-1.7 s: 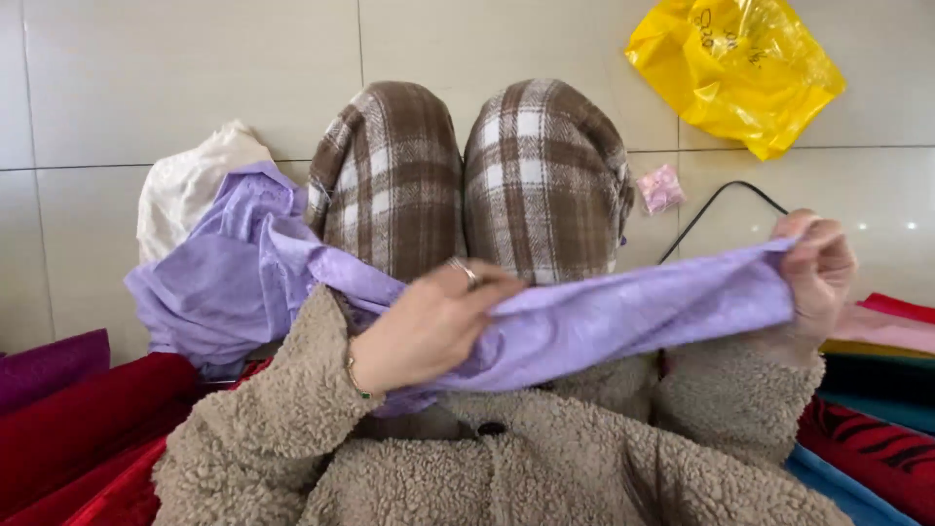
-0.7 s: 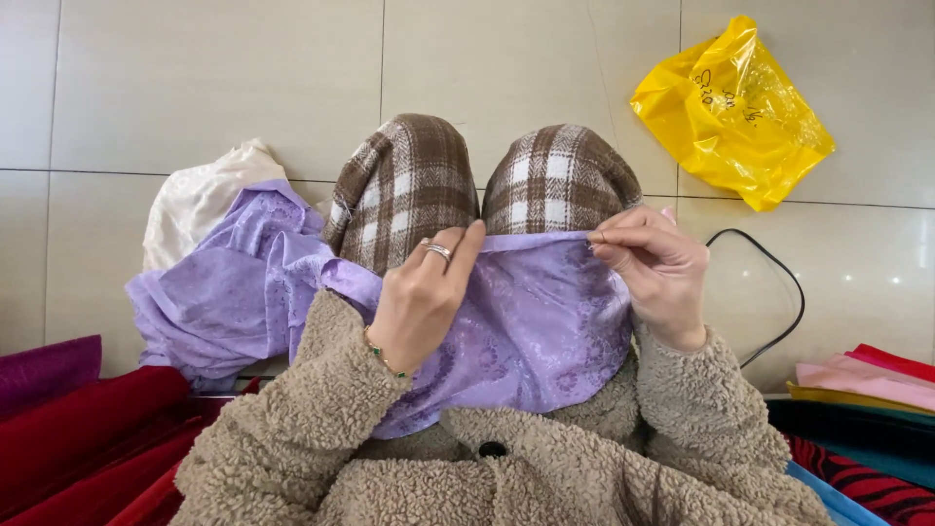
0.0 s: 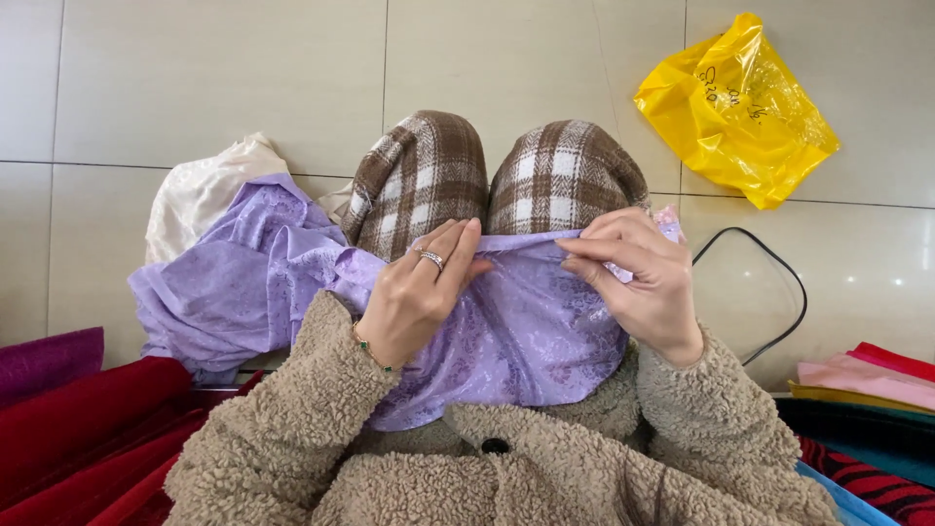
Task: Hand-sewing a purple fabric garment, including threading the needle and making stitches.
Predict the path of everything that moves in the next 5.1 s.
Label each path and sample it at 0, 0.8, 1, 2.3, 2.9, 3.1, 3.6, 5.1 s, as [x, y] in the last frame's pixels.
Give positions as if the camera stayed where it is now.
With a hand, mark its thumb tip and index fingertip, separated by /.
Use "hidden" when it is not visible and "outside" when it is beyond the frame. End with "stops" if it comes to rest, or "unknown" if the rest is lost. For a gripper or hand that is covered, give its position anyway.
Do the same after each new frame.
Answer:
purple fabric garment: [504, 324] [500, 329] [503, 332] [501, 332] [528, 347] [528, 342] [512, 325] [512, 324]
sewing needle with thread: [560, 247] [585, 245] [591, 245] [538, 240] [605, 257] [624, 250] [622, 236] [597, 235]
left hand: [473, 247]/[477, 224] [485, 224]/[499, 226] [509, 240]/[514, 234] [509, 245]/[500, 242] [538, 263]/[552, 244] [506, 255]/[525, 244] [523, 223]/[524, 199] [564, 211]/[553, 190]
right hand: [562, 257]/[562, 246] [599, 273]/[636, 269] [598, 254]/[598, 245] [554, 231]/[550, 237] [622, 263]/[646, 278] [639, 250]/[662, 264] [633, 239]/[654, 253] [608, 241]/[636, 256]

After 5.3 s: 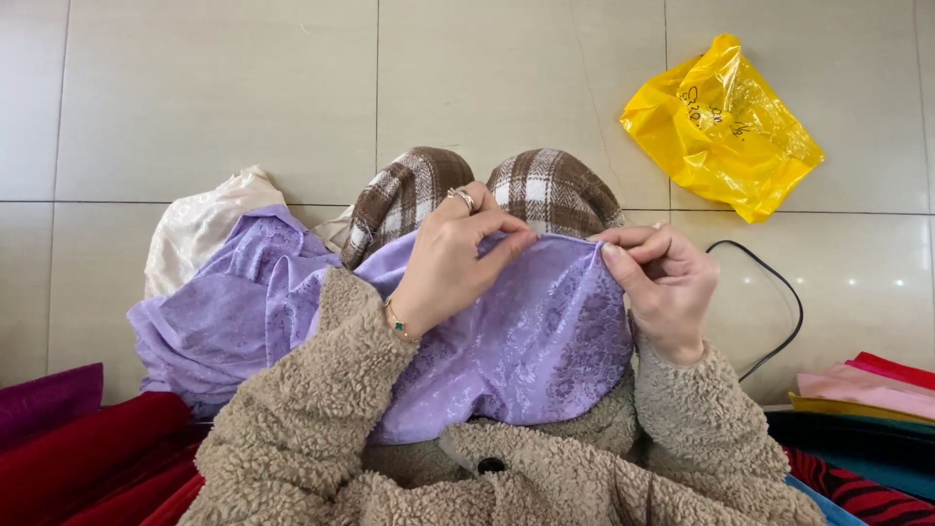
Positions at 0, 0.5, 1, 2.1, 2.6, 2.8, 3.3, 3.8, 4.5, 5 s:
purple fabric garment: [504, 339] [504, 356] [503, 342] [502, 333] [503, 333] [509, 341] [499, 361] [498, 356] [498, 367] [504, 367]
sewing needle with thread: [599, 245] [598, 268] [603, 246] [622, 236] [606, 250] [618, 244] [599, 266] [591, 265] [573, 276] [552, 283]
left hand: [532, 236]/[525, 234] [532, 276]/[534, 272] [498, 254]/[514, 232] [508, 211]/[519, 214] [545, 220]/[529, 206] [537, 242]/[531, 238] [530, 282]/[530, 279] [527, 282]/[525, 278] [533, 294]/[539, 290] [540, 290]/[540, 287]
right hand: [604, 250]/[633, 269] [613, 266]/[639, 283] [617, 245]/[638, 258] [635, 240]/[655, 254] [613, 250]/[636, 260] [619, 245]/[642, 267] [615, 267]/[639, 280] [595, 270]/[624, 287] [586, 275]/[603, 282] [559, 274]/[556, 264]

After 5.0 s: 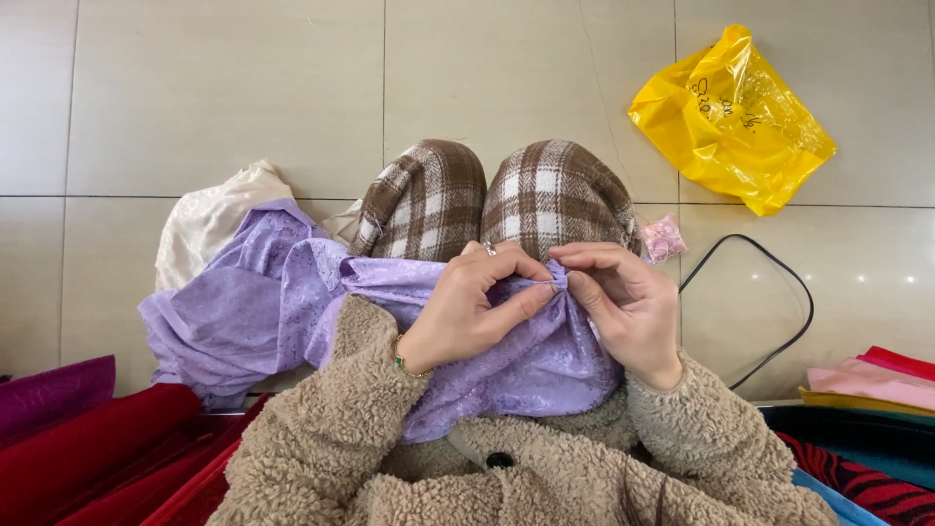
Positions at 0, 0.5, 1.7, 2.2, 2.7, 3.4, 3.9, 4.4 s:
purple fabric garment: [511, 368] [513, 369] [506, 340] [503, 339] [503, 359] [524, 372] [515, 336] [496, 422]
sewing needle with thread: [561, 282] [561, 281] [793, 418] hidden hidden hidden hidden hidden
left hand: [549, 291]/[549, 287] [550, 284]/[549, 281] [511, 274]/[522, 247] [497, 264]/[516, 248] [520, 288]/[530, 267] [524, 299]/[567, 301] [475, 297]/[498, 291] outside
right hand: [567, 273]/[565, 263] [565, 279]/[563, 262] outside unknown

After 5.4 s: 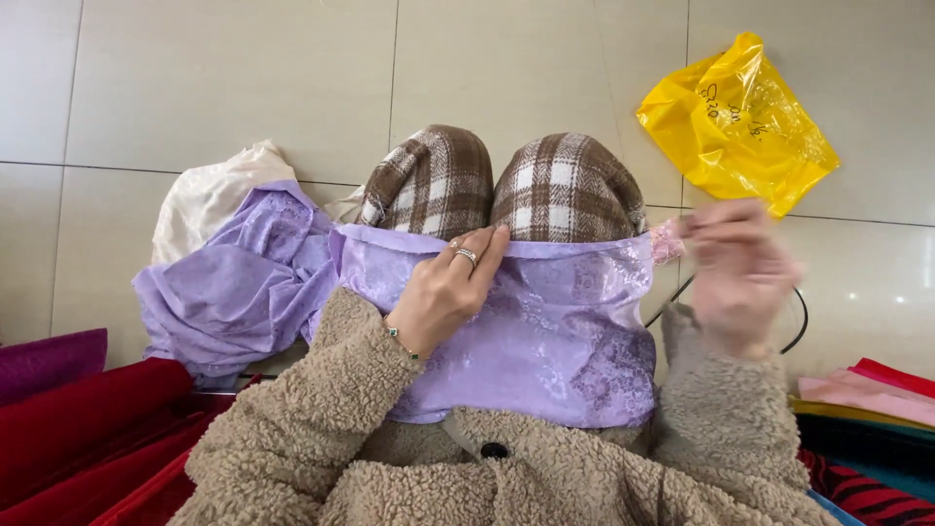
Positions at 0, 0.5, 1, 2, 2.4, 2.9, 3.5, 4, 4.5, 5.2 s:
purple fabric garment: [504, 336] [501, 350] [503, 330] [486, 335] [487, 330] [488, 336] [489, 339] [490, 339] [506, 352] [511, 354]
sewing needle with thread: [678, 229] [680, 241] [682, 252] [569, 262] [578, 257] [588, 250] [576, 247] [555, 247] [556, 248] [617, 275]
left hand: [484, 244]/[507, 228] [525, 247]/[567, 239] [488, 246]/[507, 218] [469, 240]/[478, 240] [471, 237]/[487, 232] [521, 232]/[508, 228] [513, 243]/[506, 241] [515, 239]/[509, 236] [527, 263]/[525, 258] [524, 276]/[532, 258]

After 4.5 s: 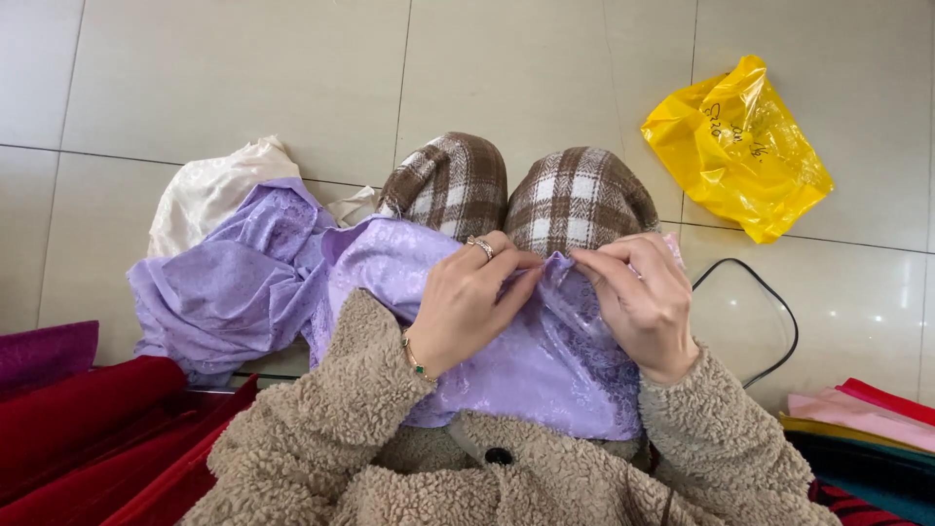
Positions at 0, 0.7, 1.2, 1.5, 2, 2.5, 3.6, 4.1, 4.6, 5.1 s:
purple fabric garment: [511, 358] [516, 360] [507, 339] [508, 336] [503, 336] [502, 333] [513, 366] [516, 346] [508, 336] [506, 335]
sewing needle with thread: [565, 256] [625, 286] [645, 255] [647, 256] [644, 258] [637, 251] [619, 280] [656, 263] [662, 258] [661, 251]
left hand: [537, 270]/[535, 265] [534, 283]/[542, 264] [533, 229]/[550, 219] [537, 218]/[553, 210] [540, 213]/[551, 215] [582, 222]/[559, 205] [564, 286]/[563, 282] [517, 244]/[537, 237] [545, 216]/[557, 203] [550, 209]/[556, 212]
right hand: [582, 253]/[577, 255] [633, 288]/[659, 299] [652, 258]/[672, 268] [656, 259]/[678, 269] [653, 256]/[677, 271] [645, 253]/[670, 266] [628, 284]/[654, 297] [667, 267]/[687, 275] [671, 260]/[687, 271] [669, 257]/[686, 267]

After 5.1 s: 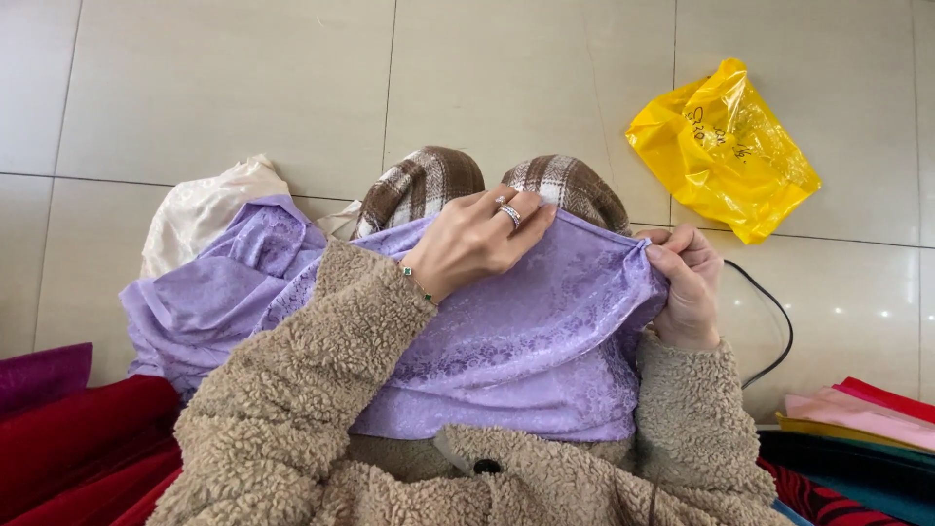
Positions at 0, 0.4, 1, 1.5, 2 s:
purple fabric garment: [497, 333] [501, 324] [505, 360] stops
sewing needle with thread: [644, 245] [630, 251] [617, 265] [612, 269] [601, 279]
left hand: [532, 206]/[539, 209] [565, 207]/[547, 196] [562, 279]/[563, 276] [551, 279]/[547, 279] [545, 287]/[546, 289]
right hand: [653, 251]/[670, 260] [639, 255]/[660, 259] [623, 267]/[649, 286] [608, 280]/[637, 294] [611, 280]/[635, 291]

